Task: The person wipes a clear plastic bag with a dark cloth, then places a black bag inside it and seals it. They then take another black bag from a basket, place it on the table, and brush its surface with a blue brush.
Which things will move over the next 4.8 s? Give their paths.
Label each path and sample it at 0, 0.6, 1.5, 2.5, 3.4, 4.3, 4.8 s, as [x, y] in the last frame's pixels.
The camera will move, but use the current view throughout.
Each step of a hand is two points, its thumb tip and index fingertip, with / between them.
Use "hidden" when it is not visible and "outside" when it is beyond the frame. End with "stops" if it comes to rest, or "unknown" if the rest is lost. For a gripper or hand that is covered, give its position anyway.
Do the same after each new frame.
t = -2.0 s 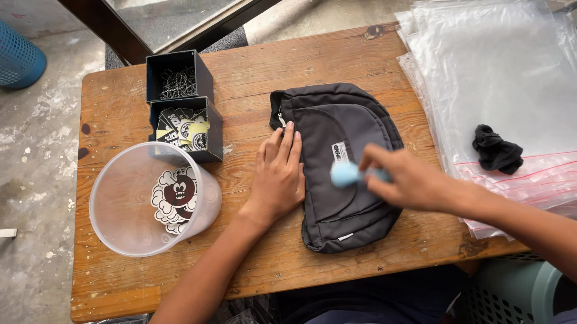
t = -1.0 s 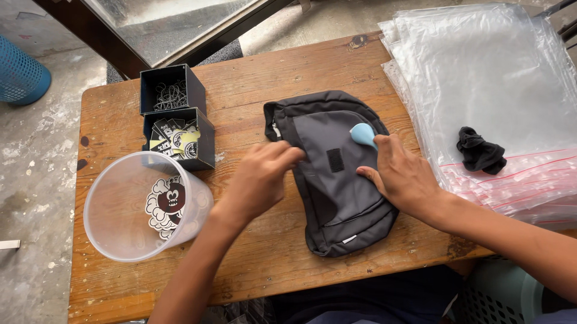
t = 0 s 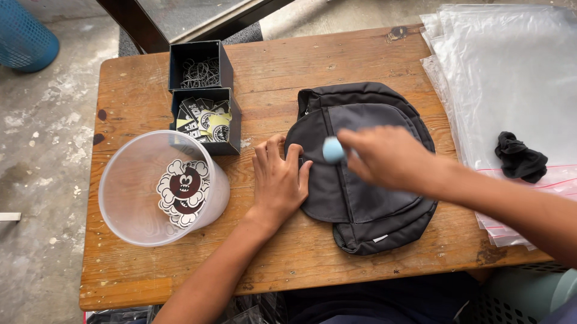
light blue brush: [346, 151] [335, 187] [388, 115] [410, 99] [491, 177] [453, 188] [468, 218]
left hand: [308, 163]/[298, 154] [295, 158]/[298, 141] [352, 191]/[365, 159] [356, 131]/[358, 119] [399, 152]/[398, 146] [408, 156]/[407, 161] [409, 215]/[397, 195]
right hand: [354, 160]/[344, 149] [345, 190]/[331, 180] [396, 123]/[393, 111] [414, 100]/[409, 96] [495, 182]/[500, 181] [460, 191]/[454, 187] [482, 230]/[475, 218]

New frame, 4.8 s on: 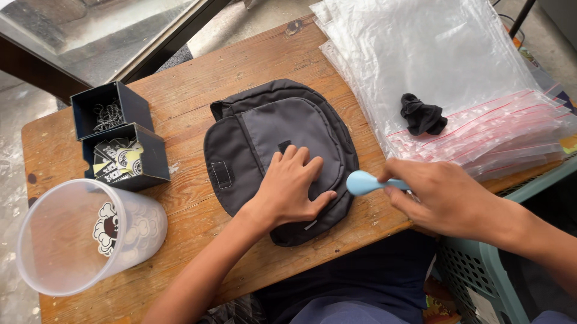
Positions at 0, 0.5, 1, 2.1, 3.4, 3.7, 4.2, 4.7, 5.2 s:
light blue brush: [377, 183] [361, 170] [362, 130] [284, 90] [325, 115] [344, 117] [301, 109] [316, 85] [366, 174]
left hand: [330, 195]/[312, 179] [320, 182]/[312, 186] [320, 184]/[312, 186] [313, 182]/[309, 182] [265, 147]/[248, 115] [230, 140]/[209, 121] [292, 168]/[282, 144] [291, 167]/[285, 138] [292, 167]/[288, 138]
right hand: [390, 191]/[384, 181] [375, 176]/[362, 174] [371, 138]/[365, 131] [291, 96]/[287, 93] [338, 123]/[333, 114] [354, 126]/[352, 116] [308, 113]/[305, 105] [325, 89]/[318, 83] [371, 182]/[366, 171]

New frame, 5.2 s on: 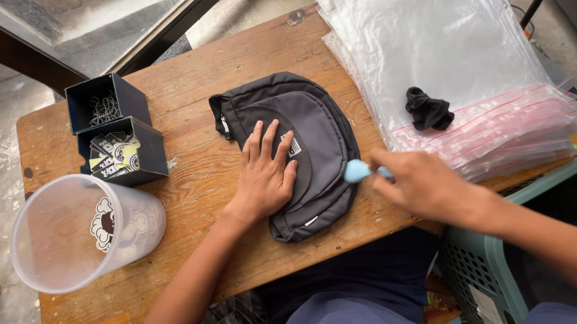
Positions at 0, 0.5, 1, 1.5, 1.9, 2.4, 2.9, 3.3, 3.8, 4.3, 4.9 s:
light blue brush: [371, 171] [345, 195] [412, 143] [399, 118] [315, 63] [371, 146] [372, 192] [387, 131] [300, 68] [388, 190] [356, 175]
left hand: [295, 163]/[292, 133] [296, 166]/[294, 136] [321, 156]/[357, 138] [323, 131]/[345, 134] [320, 125]/[342, 134] [318, 124]/[340, 130] [326, 126]/[340, 136] [328, 125]/[341, 135] [327, 127]/[344, 131] [339, 138]/[340, 121] [281, 181]/[278, 149]
right hand: [377, 179]/[372, 168] [354, 201]/[343, 186] [421, 152]/[426, 142] [407, 125]/[411, 119] [321, 61]/[321, 59] [381, 151]/[374, 144] [378, 202]/[366, 188] [394, 138]/[395, 127] [305, 65]/[304, 62] [393, 190]/[394, 192] [366, 184]/[358, 176]

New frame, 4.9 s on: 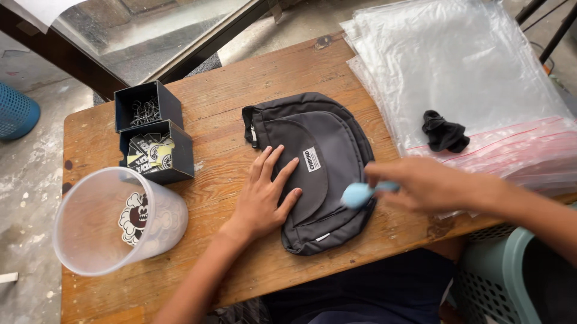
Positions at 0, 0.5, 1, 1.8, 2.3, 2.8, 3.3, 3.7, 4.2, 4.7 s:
black shoulder bag: [314, 172] [314, 172] [314, 172] [314, 172] [291, 154] [306, 152] [309, 170] stops
light blue brush: [371, 190] [396, 159] [346, 120] [357, 184] [374, 125] [356, 65] [318, 140] [305, 121] [281, 111] [275, 115]
left hand: [299, 191]/[297, 160] [297, 193]/[298, 162] [297, 193]/[294, 162] [267, 208]/[283, 178] [271, 201]/[273, 159] [263, 150]/[271, 150] [276, 167]/[261, 171] [277, 169]/[262, 172] [272, 168]/[263, 169] [268, 169]/[262, 168]
right hand: [381, 199]/[373, 191] [401, 166]/[405, 163] [356, 131]/[349, 123] [378, 170]/[364, 173] [360, 132]/[350, 116] [347, 90]/[356, 84] [325, 147]/[326, 139] [315, 128]/[306, 117] [289, 120]/[280, 112] [282, 122]/[276, 113]

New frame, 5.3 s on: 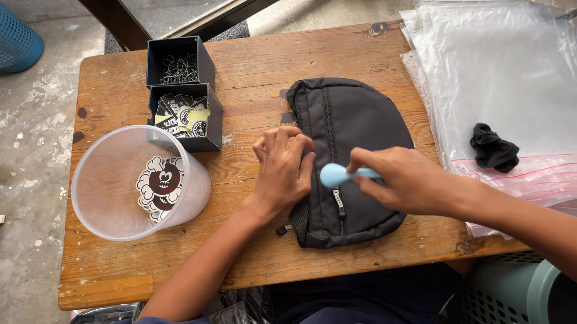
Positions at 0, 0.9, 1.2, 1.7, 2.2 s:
light blue brush: [349, 174] [430, 173] [426, 138] [343, 80] [346, 170]
left hand: [312, 156]/[310, 152] [346, 202]/[356, 163] [346, 202]/[357, 164] [345, 202]/[353, 163] [315, 168]/[313, 137]
right hand: [363, 183]/[349, 171] [443, 178]/[433, 175] [436, 146]/[432, 138] [345, 83]/[340, 73] [354, 180]/[345, 170]

